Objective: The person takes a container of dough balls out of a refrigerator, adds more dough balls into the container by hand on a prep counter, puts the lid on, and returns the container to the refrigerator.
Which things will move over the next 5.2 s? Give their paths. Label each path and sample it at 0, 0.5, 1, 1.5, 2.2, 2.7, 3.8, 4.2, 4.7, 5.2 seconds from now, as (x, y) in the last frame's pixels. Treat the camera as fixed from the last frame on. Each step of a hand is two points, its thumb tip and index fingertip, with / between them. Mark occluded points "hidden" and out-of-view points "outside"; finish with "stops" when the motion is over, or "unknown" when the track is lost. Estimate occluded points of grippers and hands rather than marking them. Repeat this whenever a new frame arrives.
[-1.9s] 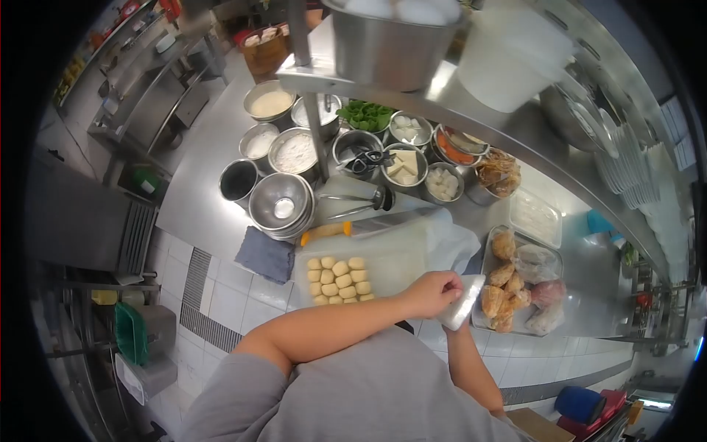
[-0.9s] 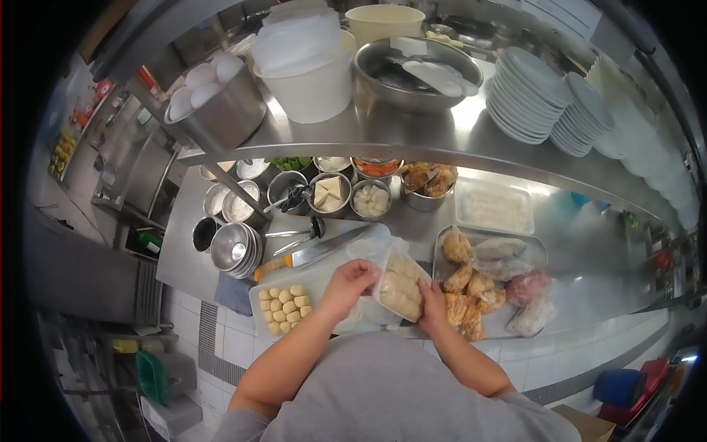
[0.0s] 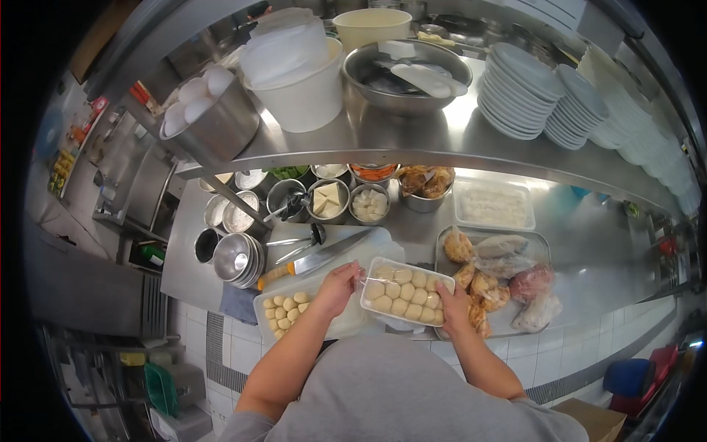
white plastic food tray: (408, 293) (420, 288) (420, 283) (416, 287) (398, 280) (399, 277) (383, 284) stops
clear plastic wrap film: (389, 287) (417, 286) (407, 274) (412, 282) (411, 285) (411, 283) (386, 296) stops
left hand: (355, 257)/(359, 269) (375, 269)/(368, 255) (383, 257)/(384, 259) (393, 280)/(390, 278) (407, 290)/(402, 289) (419, 313)/(424, 302) (360, 272)/(367, 259) (338, 320)/(336, 305) (347, 318)/(344, 302) (347, 310)/(335, 290)
right hand: (438, 280)/(439, 278) (447, 278)/(450, 275) (448, 280)/(452, 273) (435, 276)/(439, 268) (433, 277)/(435, 277) (437, 278)/(439, 281) (382, 263)/(384, 248) (346, 296)/(341, 284) (377, 281)/(368, 272) (349, 297)/(336, 287)

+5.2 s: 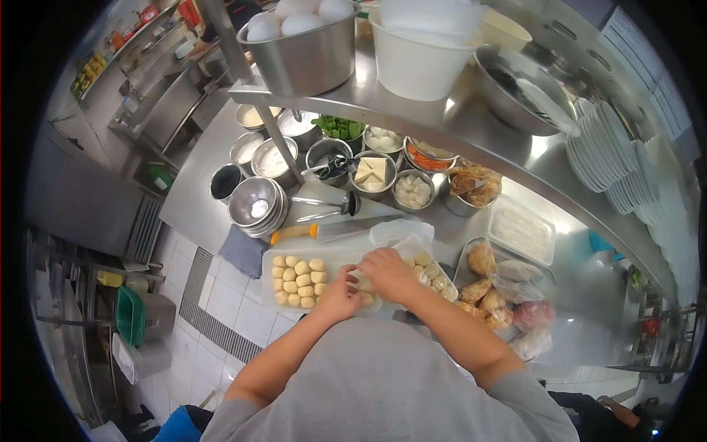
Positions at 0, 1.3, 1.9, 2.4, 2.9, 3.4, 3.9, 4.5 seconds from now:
left hand: (363, 291)/(355, 267) (367, 272)/(364, 257) (341, 269)/(344, 259) (347, 300)/(348, 287) (343, 296)/(342, 277) (348, 300)/(346, 282) (340, 298)/(340, 283) (349, 291)/(345, 271)
right hand: (370, 278)/(360, 264) (418, 268)/(411, 256) (362, 292)/(361, 277) (413, 282)/(410, 271) (363, 288)/(356, 277) (421, 278)/(419, 266) (353, 286)/(345, 272) (403, 268)/(395, 256)

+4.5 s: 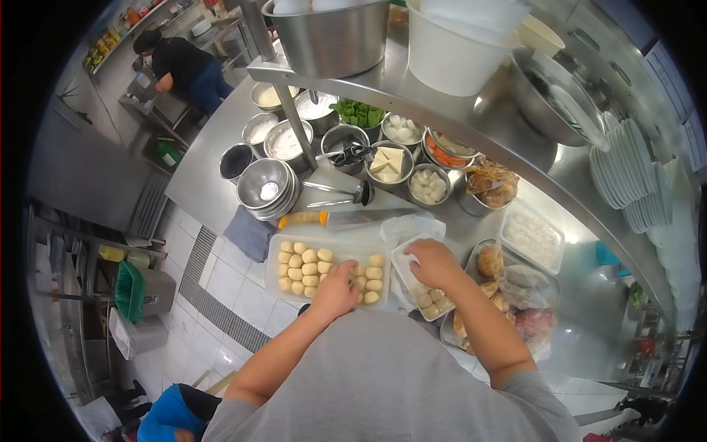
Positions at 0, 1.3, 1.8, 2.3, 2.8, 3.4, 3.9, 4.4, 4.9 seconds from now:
white plastic food tray: (424, 278) (424, 278) (424, 278) (428, 269) (441, 271) stops
left hand: (356, 283)/(354, 262) (359, 283)/(356, 262) (360, 282)/(355, 252) (355, 279)/(355, 254) (355, 280)/(355, 254) (337, 270)/(337, 249) (323, 288)/(318, 262) (319, 288)/(318, 264) (413, 284)/(426, 262)
right hand: (413, 263)/(406, 251) (389, 263)/(387, 247) (381, 264)/(373, 255) (430, 291)/(421, 281) (440, 281)/(429, 269) (435, 254)/(434, 243) (338, 299)/(332, 292) (374, 276)/(367, 263) (448, 280)/(447, 270)

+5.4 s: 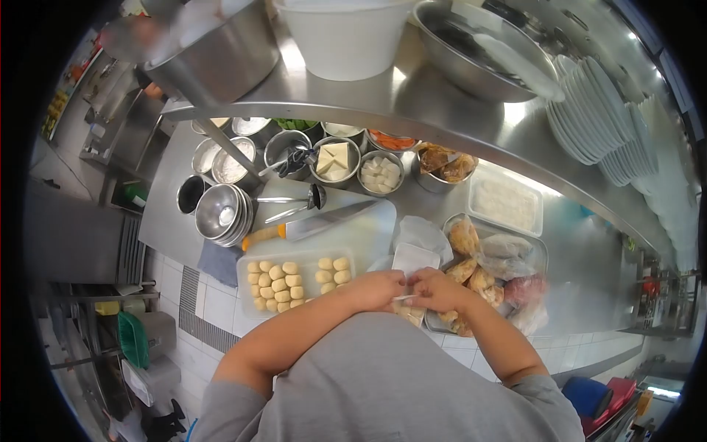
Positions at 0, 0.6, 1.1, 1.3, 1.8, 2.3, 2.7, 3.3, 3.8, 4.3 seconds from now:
white plastic food tray: (413, 276) (412, 280) (404, 280) (405, 281) (399, 281) (399, 281) (399, 281) (399, 281) (402, 280) (407, 277)
left hand: (390, 306)/(399, 292) (391, 303)/(393, 291) (390, 298)/(395, 291) (392, 297)/(399, 286) (387, 296)/(390, 292) (305, 289)/(305, 280) (297, 302)/(296, 294) (306, 286)/(302, 279) (391, 291)/(399, 288) (390, 306)/(392, 303)
right hand: (410, 303)/(424, 298) (411, 289)/(411, 280) (409, 273)/(413, 263) (410, 271)/(412, 263) (413, 266)/(416, 259) (359, 269)/(357, 250) (311, 287)/(302, 279) (375, 254)/(368, 242) (414, 304)/(405, 296) (412, 308)/(405, 301)

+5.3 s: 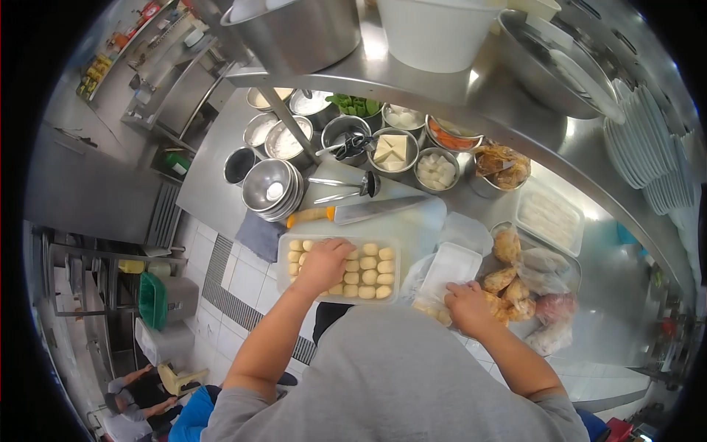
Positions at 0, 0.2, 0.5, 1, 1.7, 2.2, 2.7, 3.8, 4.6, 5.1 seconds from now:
white plastic food tray: (446, 283) (446, 283) (446, 283) (446, 283) (446, 283) (446, 283) (446, 283) (459, 284) (432, 266) (432, 266)
small clear plastic insert tray: (434, 308) (434, 308) (434, 308) (434, 308) (434, 308) (434, 308) (434, 308) (434, 309) (438, 284) (439, 284)
translucent plastic bag: (465, 234) (465, 234) (465, 234) (465, 234) (465, 234) (465, 234) (465, 234) (426, 240) (401, 210) (401, 210)
handful of dough balls: hidden hidden hidden hidden hidden hidden (433, 313) hidden (421, 286) (420, 295)
left hand: (341, 258)/(353, 244) (327, 252)/(337, 239) (326, 257)/(331, 244) (331, 254)/(331, 242) (330, 253)/(325, 244) (311, 255)/(313, 243) (321, 256)/(318, 245) (312, 258)/(309, 248) (410, 277)/(426, 256) (415, 281)/(434, 262)
right hand: (454, 303)/(450, 302) (458, 303)/(450, 302) (453, 301)/(447, 298) (449, 303)/(448, 298) (340, 260)/(336, 248) (347, 255)/(347, 256) (457, 292)/(459, 286) (439, 313)/(434, 310) (451, 283)/(437, 264) (449, 279)/(434, 266)

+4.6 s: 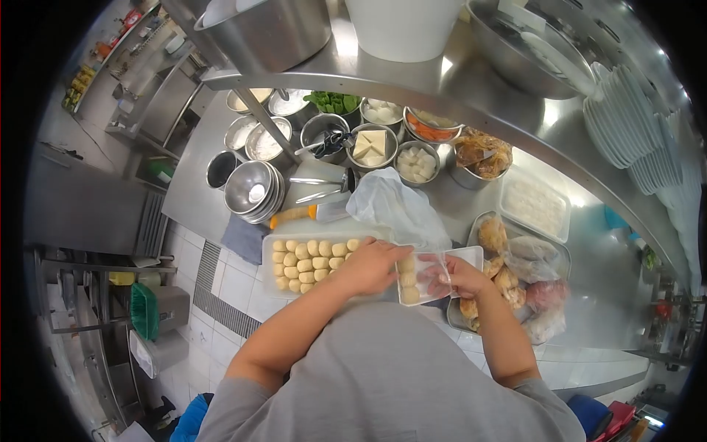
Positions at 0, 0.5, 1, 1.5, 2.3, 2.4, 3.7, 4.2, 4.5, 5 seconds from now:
small clear plastic insert tray: (423, 276) (424, 277) (418, 261) (412, 259) (401, 260) stops
handful of dough balls: (408, 280) (407, 289) (416, 254) (430, 257) (456, 253) (430, 262) (338, 264) (342, 268) (331, 266) (336, 266)
left hand: (394, 271)/(409, 249) (400, 275)/(418, 255) (409, 254)/(405, 227) (399, 250)/(401, 228) (309, 268)/(317, 259) (311, 269)/(322, 260) (307, 268)/(306, 257) (305, 266)/(308, 258) (300, 269)/(301, 253) (308, 267)/(306, 255)
right hand: (437, 275)/(421, 257) (434, 271)/(419, 259) (432, 248)/(431, 236) (420, 264)/(428, 241) (463, 239)/(452, 226) (429, 247)/(420, 235) (323, 265)/(329, 252) (323, 271)/(329, 259) (318, 273)/(321, 259) (324, 269)/(328, 261)

